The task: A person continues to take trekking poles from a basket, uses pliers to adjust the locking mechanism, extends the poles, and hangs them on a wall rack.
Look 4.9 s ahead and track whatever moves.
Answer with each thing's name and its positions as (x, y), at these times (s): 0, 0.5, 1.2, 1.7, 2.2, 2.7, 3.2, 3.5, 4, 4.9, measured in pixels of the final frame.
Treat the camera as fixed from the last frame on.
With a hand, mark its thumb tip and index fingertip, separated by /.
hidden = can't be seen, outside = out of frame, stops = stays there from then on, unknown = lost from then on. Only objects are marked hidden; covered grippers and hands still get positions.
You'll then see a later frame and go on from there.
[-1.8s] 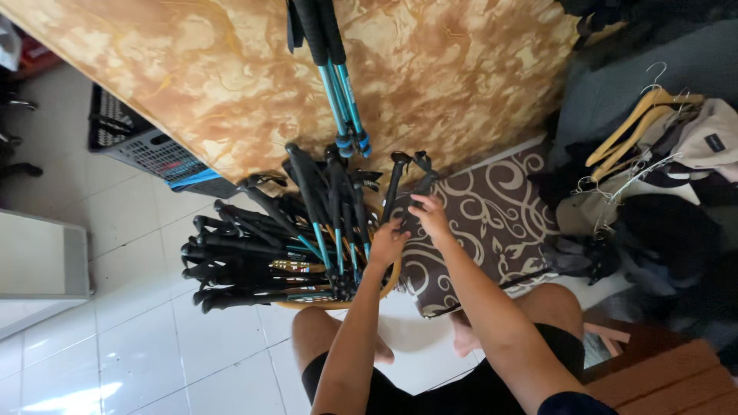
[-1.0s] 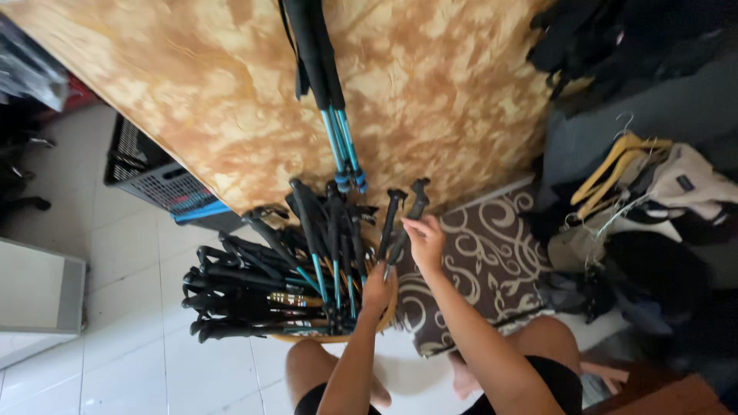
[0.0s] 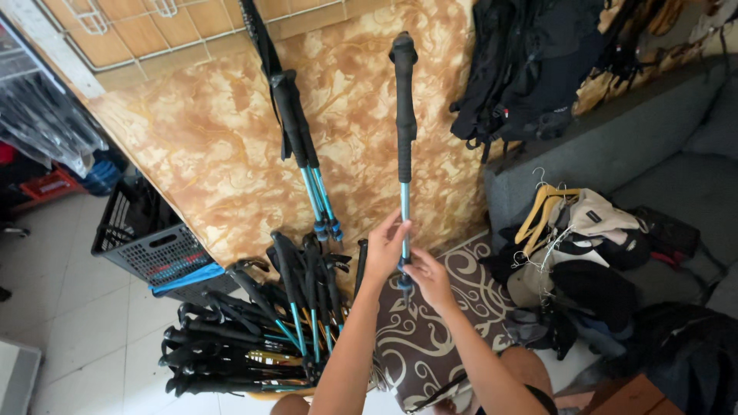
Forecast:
light blue trekking pole with black grip: (405, 184) (412, 160) (336, 264) (390, 284) (403, 298) (398, 294) (399, 301) (394, 302) (396, 297) (399, 287)
left hand: (413, 222)/(409, 203) (419, 232)/(420, 222) (410, 247)/(413, 226) (409, 245)/(413, 249) (408, 244)/(403, 223) (419, 244)/(408, 225) (404, 240)/(404, 234) (405, 243)/(404, 246) (413, 242)/(414, 252) (413, 247)/(414, 256)
right hand: (397, 267)/(406, 241) (402, 246)/(409, 220) (409, 241)/(404, 221) (404, 238)/(414, 224) (398, 236)/(399, 214) (400, 218)/(417, 202) (385, 232)/(397, 224) (389, 233)/(401, 225) (403, 222)/(401, 205) (396, 218)/(401, 224)

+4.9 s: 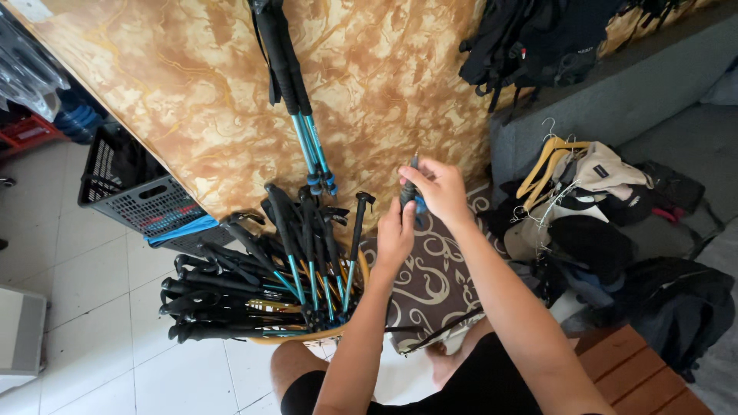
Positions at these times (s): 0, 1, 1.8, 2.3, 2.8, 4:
light blue trekking pole with black grip: (398, 248) (406, 262) (410, 265) (415, 269) stops
left hand: (414, 206)/(414, 216) (425, 209)/(427, 210) (431, 212)/(427, 215) (422, 208)/(436, 208) (420, 211)/(436, 211) (430, 217)/(390, 182)
right hand: (396, 175)/(401, 181) (403, 168)/(407, 159) (419, 148)/(429, 147) (411, 164)/(412, 159) (411, 172)/(412, 165) (399, 181)/(401, 179)

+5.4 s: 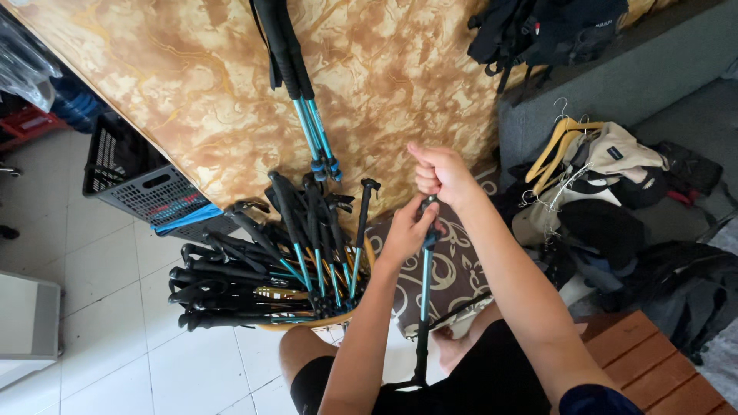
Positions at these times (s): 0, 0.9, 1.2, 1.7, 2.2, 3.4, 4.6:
light blue trekking pole with black grip: (427, 271) (414, 270) (417, 239) (415, 276) (410, 275) (405, 257) (392, 265)
left hand: (445, 208)/(449, 211) (441, 219)/(439, 207) (442, 219)/(436, 203) (426, 224)/(434, 203) (433, 218)/(428, 215) (407, 207)/(417, 206) (410, 212)/(420, 217)
right hand: (406, 141)/(432, 165) (418, 148)/(424, 173) (431, 141)/(427, 166) (420, 202)/(409, 191) (409, 196)/(410, 187) (399, 210)/(410, 177) (399, 215)/(401, 197)

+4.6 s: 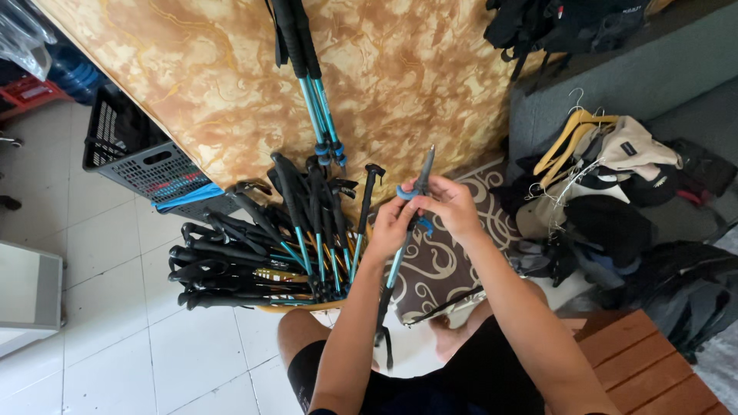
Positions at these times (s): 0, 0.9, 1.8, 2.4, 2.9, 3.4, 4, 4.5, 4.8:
light blue trekking pole with black grip: (399, 254) (401, 255) (402, 257) (399, 256) (401, 239) (410, 233) (414, 247) (415, 257) (412, 262)
left hand: (420, 200)/(430, 206) (423, 200)/(432, 207) (428, 202)/(432, 206) (421, 202)/(429, 202) (407, 182)/(415, 175) (419, 164)/(398, 125) (404, 148)/(415, 140) (416, 142)/(419, 145) (409, 155)/(417, 153)
right hand: (408, 203)/(411, 184) (429, 197)/(432, 194) (407, 190)/(426, 163) (405, 189)/(426, 156) (404, 208)/(409, 174) (403, 203)/(398, 198) (404, 212)/(405, 220) (410, 198)/(400, 202) (411, 206)/(389, 211)

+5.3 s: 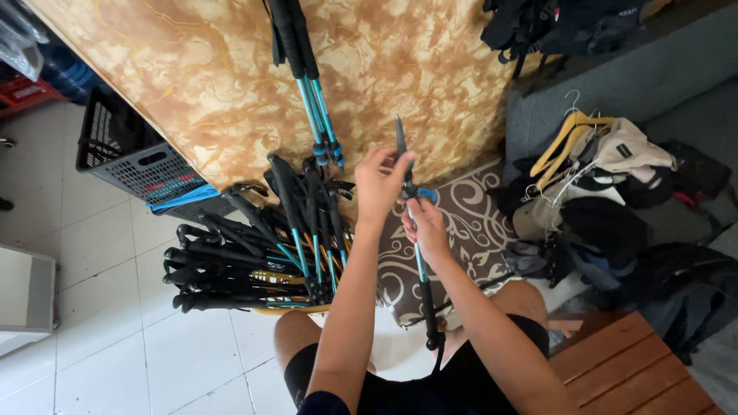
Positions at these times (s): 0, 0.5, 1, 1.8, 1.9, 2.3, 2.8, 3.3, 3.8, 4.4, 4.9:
light blue trekking pole with black grip: (419, 251) (416, 253) (420, 246) (409, 231) (406, 235) (406, 241) (409, 246) (407, 218) (436, 196) (427, 189) (421, 189)
left hand: (422, 151)/(408, 148) (424, 153)/(425, 149) (426, 154)/(419, 139) (428, 195)/(433, 176) (433, 201)/(438, 188) (436, 202)/(443, 193) (443, 202)/(441, 199) (415, 156)/(387, 129) (386, 186)/(383, 186) (425, 221)/(419, 217) (410, 211)/(402, 176)
right hand: (408, 200)/(398, 202) (412, 199)/(397, 202) (410, 195)/(398, 199) (408, 201)/(424, 173) (416, 204)/(425, 167) (413, 215)/(415, 185) (410, 179)/(427, 187) (415, 197)/(401, 165) (396, 197)/(383, 185) (434, 167)/(461, 149) (412, 172)/(419, 161)

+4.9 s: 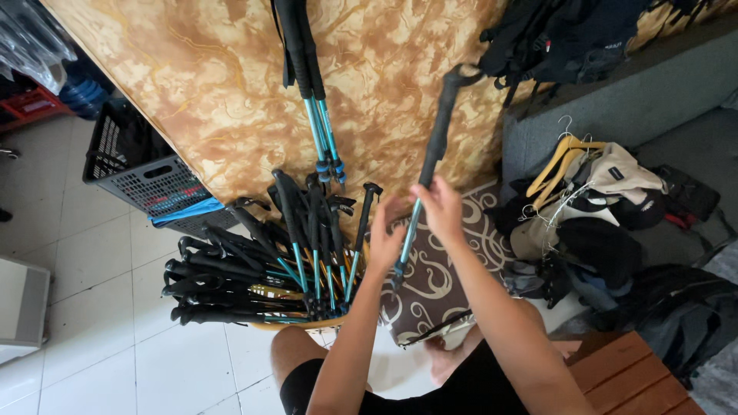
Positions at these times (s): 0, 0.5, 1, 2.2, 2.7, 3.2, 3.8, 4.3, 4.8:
light blue trekking pole with black grip: (419, 205) (394, 242) (382, 258) (367, 261) (365, 260) (363, 250) (365, 243) (356, 204) (348, 205)
left hand: (408, 226)/(401, 192) (382, 178)/(386, 180) (387, 195)/(390, 199) (362, 189)/(377, 187) (358, 184)/(376, 184) (349, 169)/(365, 179) (363, 177)/(360, 163) (350, 134)/(330, 115) (330, 128)/(320, 106)
right hand: (410, 189)/(417, 179) (383, 239)/(393, 225) (436, 177)/(486, 139) (372, 174)/(377, 161) (383, 213)/(382, 203) (371, 163)/(375, 155) (348, 117)/(353, 102) (322, 27)/outside (306, 4)/(302, 2)

